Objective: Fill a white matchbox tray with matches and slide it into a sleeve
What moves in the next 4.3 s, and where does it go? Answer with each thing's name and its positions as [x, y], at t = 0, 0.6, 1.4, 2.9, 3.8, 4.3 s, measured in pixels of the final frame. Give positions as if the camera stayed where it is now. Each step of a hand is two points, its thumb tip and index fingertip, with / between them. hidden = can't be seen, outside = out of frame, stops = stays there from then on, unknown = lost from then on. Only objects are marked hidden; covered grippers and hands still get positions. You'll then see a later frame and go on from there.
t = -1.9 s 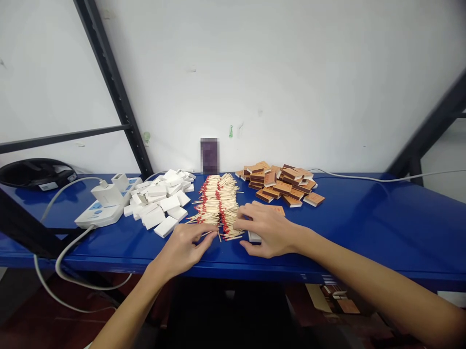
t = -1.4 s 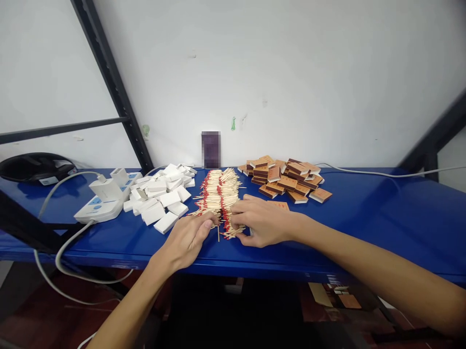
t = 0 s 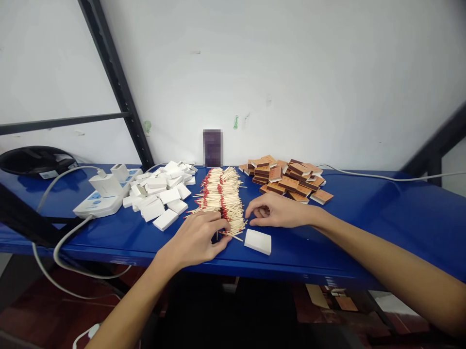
white matchbox tray: [258, 241] [258, 241] [258, 241] [257, 241] [247, 245] [246, 244]
red-tipped match: hidden [241, 224] [254, 237] [256, 242] [245, 250] [245, 250]
right hand: [249, 225]/[247, 221] [250, 224]/[252, 227] [266, 240]/[274, 240] [258, 251]/[260, 242] [249, 230]/[254, 230] [251, 255]/[248, 240]

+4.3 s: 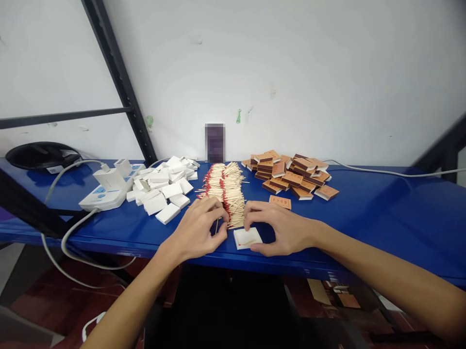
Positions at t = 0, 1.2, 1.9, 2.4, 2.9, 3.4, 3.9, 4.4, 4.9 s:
red-tipped match: hidden hidden hidden [240, 224] [240, 225] [244, 230] [246, 235] [246, 235] hidden
left hand: [226, 223]/[228, 225] [228, 228]/[228, 228] [227, 230]/[229, 233] [227, 228]/[228, 232] [228, 225]/[229, 226] [228, 225]/[226, 227] [227, 227]/[226, 228] [226, 225]/[226, 229] [237, 241]/[235, 231]
right hand: [252, 249]/[249, 234] [251, 224]/[250, 227] [252, 223]/[254, 226] [250, 220]/[256, 224] [245, 222]/[248, 223] [251, 231]/[258, 235] [251, 250]/[255, 235] [249, 223]/[254, 226] [248, 227]/[250, 229]

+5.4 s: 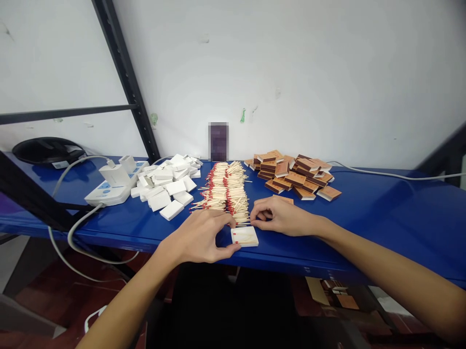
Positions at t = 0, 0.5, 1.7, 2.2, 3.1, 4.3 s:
right hand: [253, 224]/[255, 227] [255, 219]/[259, 221] [252, 221]/[254, 224] [253, 218]/[258, 221] [253, 232]/[255, 237] [248, 224]/[253, 228]

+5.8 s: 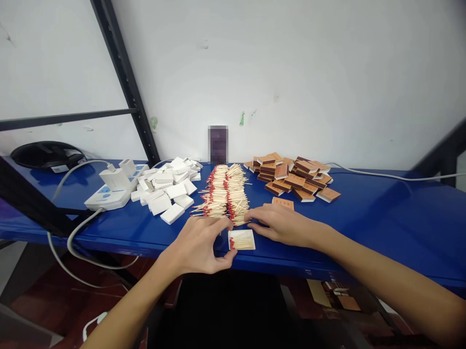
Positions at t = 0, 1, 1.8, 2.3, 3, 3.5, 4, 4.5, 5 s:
white matchbox tray: [242, 239] [242, 239] [252, 239] [241, 241] stops
right hand: [249, 225]/[246, 226] [251, 233]/[255, 236] [260, 243]/[239, 235] [252, 236]/[246, 226] [251, 224]/[252, 226] [251, 228]/[255, 231] [251, 224]/[249, 224] [250, 225]/[253, 228] [245, 226]/[246, 231]

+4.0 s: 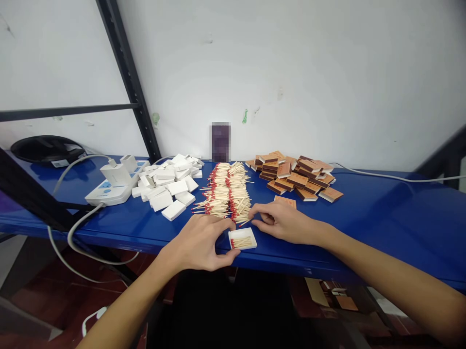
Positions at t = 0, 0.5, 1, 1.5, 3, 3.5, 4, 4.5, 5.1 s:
right hand: [253, 222]/[251, 222] [252, 223]/[255, 226] [248, 224]/[248, 229] [249, 223]/[245, 225] [247, 223]/[248, 225] [250, 224]/[253, 227] [249, 233]/[254, 236] [249, 228]/[247, 229] [244, 227]/[247, 230]

